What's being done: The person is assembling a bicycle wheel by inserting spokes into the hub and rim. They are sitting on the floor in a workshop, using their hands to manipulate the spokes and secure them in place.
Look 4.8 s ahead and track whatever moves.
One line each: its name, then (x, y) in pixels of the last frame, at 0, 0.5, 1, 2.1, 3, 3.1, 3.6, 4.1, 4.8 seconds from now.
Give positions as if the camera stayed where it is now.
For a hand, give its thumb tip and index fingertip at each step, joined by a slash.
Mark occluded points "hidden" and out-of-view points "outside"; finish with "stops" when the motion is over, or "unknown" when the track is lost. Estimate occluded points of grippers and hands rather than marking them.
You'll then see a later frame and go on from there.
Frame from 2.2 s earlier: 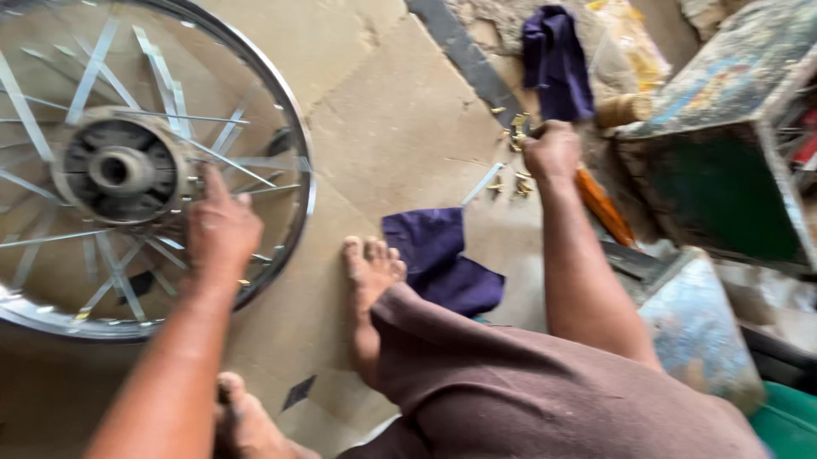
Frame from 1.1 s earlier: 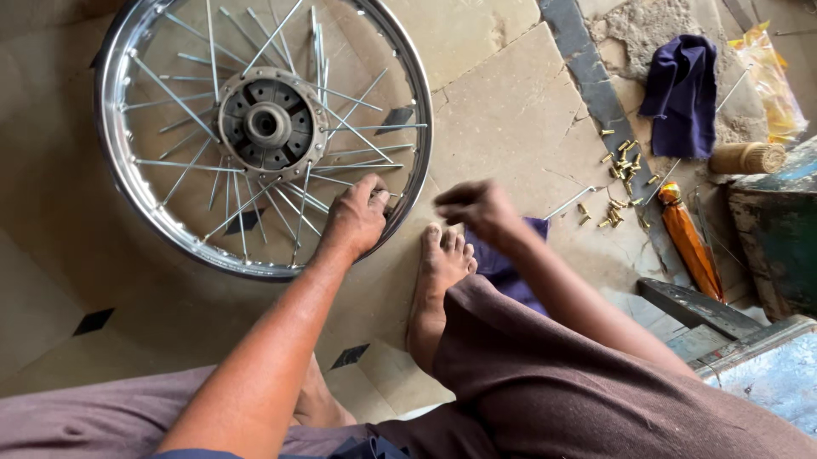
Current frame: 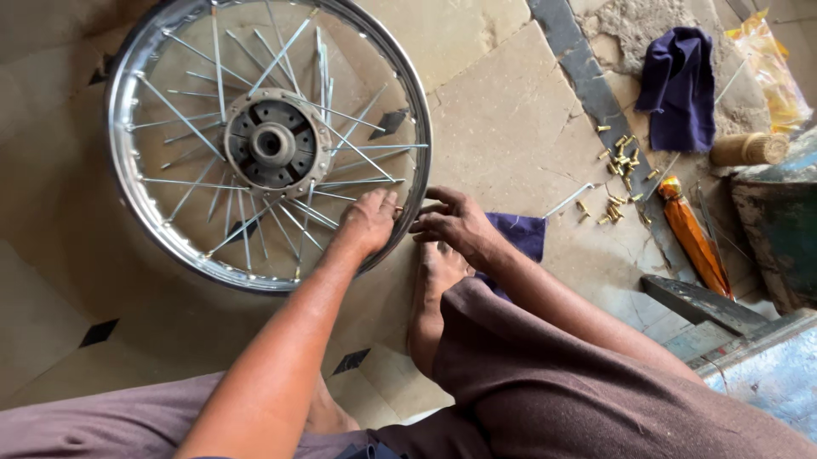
spoked chrome wheel with hub: (269, 143) (267, 142) (267, 140) (273, 147) (298, 137) stops
brass spoke nipple: hidden hidden hidden (503, 176) (401, 250) (400, 242) (396, 239) (401, 237) hidden
left hand: (397, 191)/(388, 186) (395, 190)/(384, 189) (402, 205)/(392, 188) (365, 173)/(343, 161) (394, 214)/(389, 220) (393, 213)/(388, 221) (390, 216)/(384, 220) (392, 222)/(386, 217) (385, 203)/(386, 212)
right hand: (422, 213)/(414, 190) (576, 146)/(588, 130) (613, 168)/(620, 165) (505, 183)/(509, 177) (411, 246)/(411, 242) (407, 242)/(403, 241) (417, 236)/(414, 229) (416, 225)/(414, 228) (421, 229)/(415, 225)

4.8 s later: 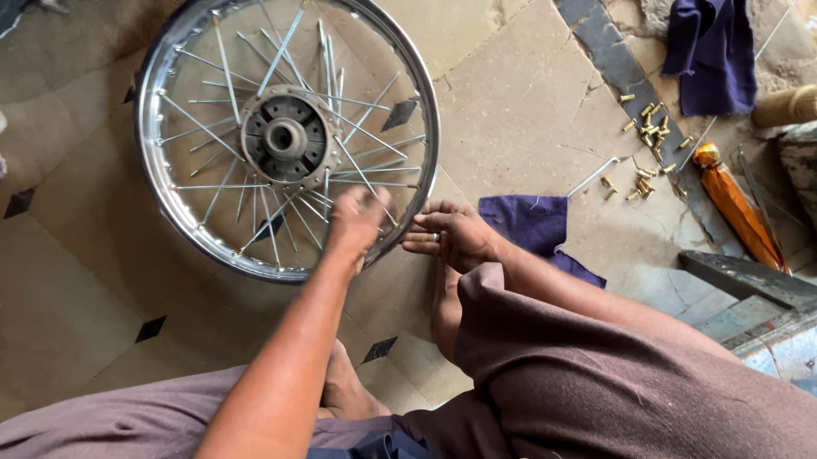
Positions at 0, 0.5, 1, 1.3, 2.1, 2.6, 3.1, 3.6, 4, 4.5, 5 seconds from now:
spoked chrome wheel with hub: (283, 136) (276, 131) (278, 130) (265, 125) (256, 144) (275, 153) (284, 162) (278, 159) stops
brass spoke nipple: hidden hidden hidden hidden hidden hidden (561, 129) (434, 192) (426, 185) (422, 180) (418, 178)
left hand: (380, 193)/(383, 201) (393, 205)/(381, 203) (394, 208)/(384, 199) (385, 203)/(373, 185) (364, 232)/(359, 218) (341, 234)/(323, 222) (372, 195)/(342, 163) (395, 181)/(390, 185) (406, 187)/(402, 183) stops
right hand: (418, 216)/(413, 213) (420, 212)/(412, 209) (424, 218)/(417, 211) (421, 202)/(416, 198) (645, 104)/(661, 89) (609, 126)/(631, 124) (559, 127)/(571, 131) (436, 196)/(435, 191) (424, 189)/(426, 184) stops

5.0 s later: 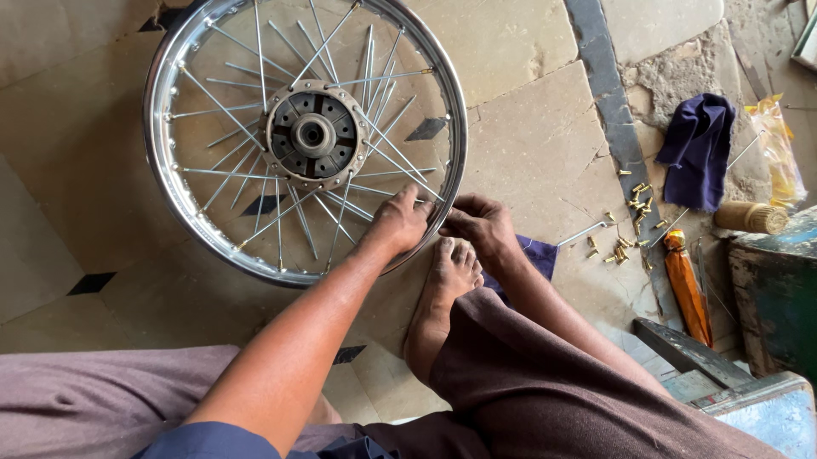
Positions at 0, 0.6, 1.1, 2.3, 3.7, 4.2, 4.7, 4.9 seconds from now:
spoked chrome wheel with hub: (310, 134) (301, 130) (316, 139) (333, 138) stops
brass spoke nipple: hidden hidden hidden (575, 193) (552, 194) (510, 202) (466, 231) (466, 234)
left hand: (425, 203)/(415, 199) (422, 196)/(421, 189) (434, 202)/(414, 189) (425, 175)/(393, 133) (423, 127)/(409, 136) (439, 208)/(437, 187) (452, 211)/(443, 203) (451, 208)/(444, 196)
right hand: (447, 210)/(445, 207) (505, 178)/(501, 178) (619, 216)/(616, 213) (573, 193)/(573, 190) (553, 199)/(553, 193) (513, 208)/(512, 206) (470, 238)/(471, 236) (468, 239)/(470, 235)

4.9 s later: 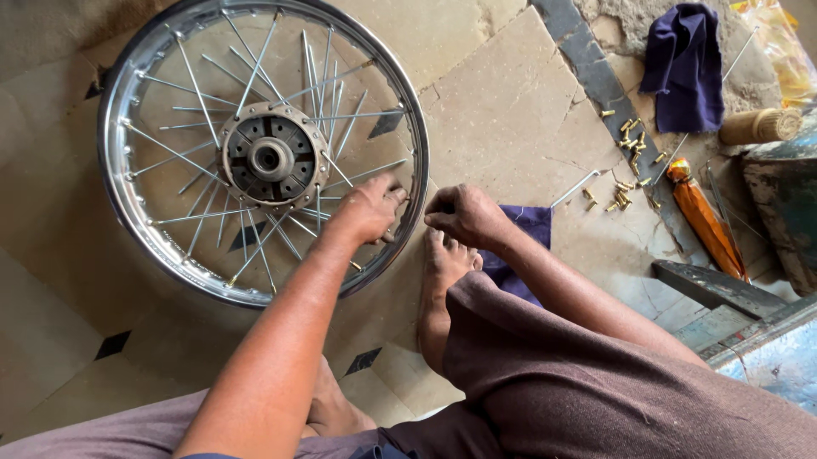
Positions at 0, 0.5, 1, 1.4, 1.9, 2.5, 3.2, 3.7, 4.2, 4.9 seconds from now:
spoked chrome wheel with hub: (267, 158) (271, 159) (269, 156) (273, 160) (275, 157) (281, 160) (257, 151) (250, 162) (254, 162) (267, 157)
brass spoke nipple: (426, 215) (423, 227) (416, 232) (414, 239) hidden hidden hidden hidden hidden hidden
left hand: (403, 195)/(397, 183) (406, 195)/(389, 178) (406, 197)/(397, 183) (404, 197)/(398, 191) (365, 206)/(333, 188) (392, 210)/(392, 227) (383, 218)/(367, 213) (377, 224)/(366, 215) (373, 226)/(367, 223) (114, 84)/(68, 50)
right hand: (429, 220)/(432, 215) (427, 229)/(427, 225) (421, 238)/(420, 234) (416, 239)/(416, 237) (407, 241)/(404, 241) (413, 237)/(411, 233) (410, 226)/(401, 219) (407, 230)/(394, 226) (397, 226)/(389, 230) (415, 225)/(401, 224)

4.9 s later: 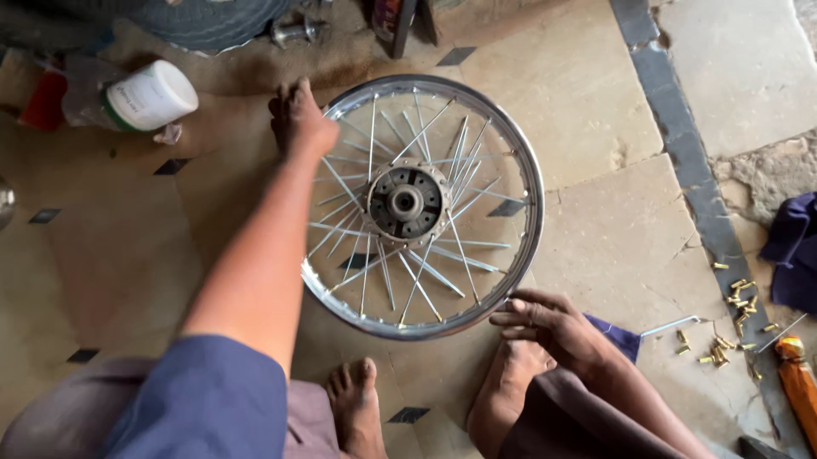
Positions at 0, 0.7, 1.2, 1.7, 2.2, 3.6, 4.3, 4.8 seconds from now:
spoked chrome wheel with hub: (408, 204) (394, 198) (399, 195) (387, 196) (381, 198) (404, 196) (439, 190) (378, 169)
left hand: (321, 118)/(306, 90) (321, 129)/(307, 98) (463, 287)/(476, 269) (451, 290)/(462, 278) (447, 281)/(454, 277) (478, 275)/(473, 265) (471, 308)/(479, 287) (402, 279)/(403, 271)
right hand: (519, 303)/(501, 297) (514, 301)/(498, 286) (498, 311)/(484, 303) (502, 307)/(488, 294) (506, 304)/(490, 293) (707, 268)/(730, 229) outside unknown

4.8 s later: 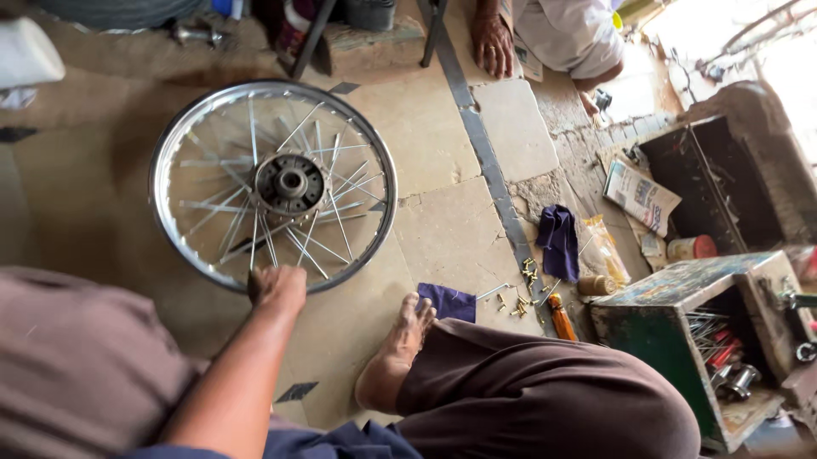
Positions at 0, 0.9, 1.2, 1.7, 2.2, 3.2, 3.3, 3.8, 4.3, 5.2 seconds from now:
spoked chrome wheel with hub: (286, 184) (279, 193) (286, 193) (279, 196) (285, 178) (302, 184) (304, 180) (291, 199) (289, 188) (297, 191)
left hand: (297, 289)/(298, 282) (362, 254)/(350, 255) (356, 258)/(344, 256) (351, 261)/(340, 261) (346, 256)/(346, 248) (367, 246)/(353, 244) (366, 248)/(357, 244) (364, 264)/(349, 262) (358, 217)/(338, 217) (341, 268)/(336, 258)
right hand: (783, 249)/(776, 227) (356, 284)/(356, 281) (357, 283)/(357, 274) (360, 286)/(362, 278) (357, 260)/(354, 258) (377, 257)/(369, 259) (390, 255)/(386, 256) (476, 167)/(422, 151) (431, 243)/(440, 244) (499, 298)/(503, 302)

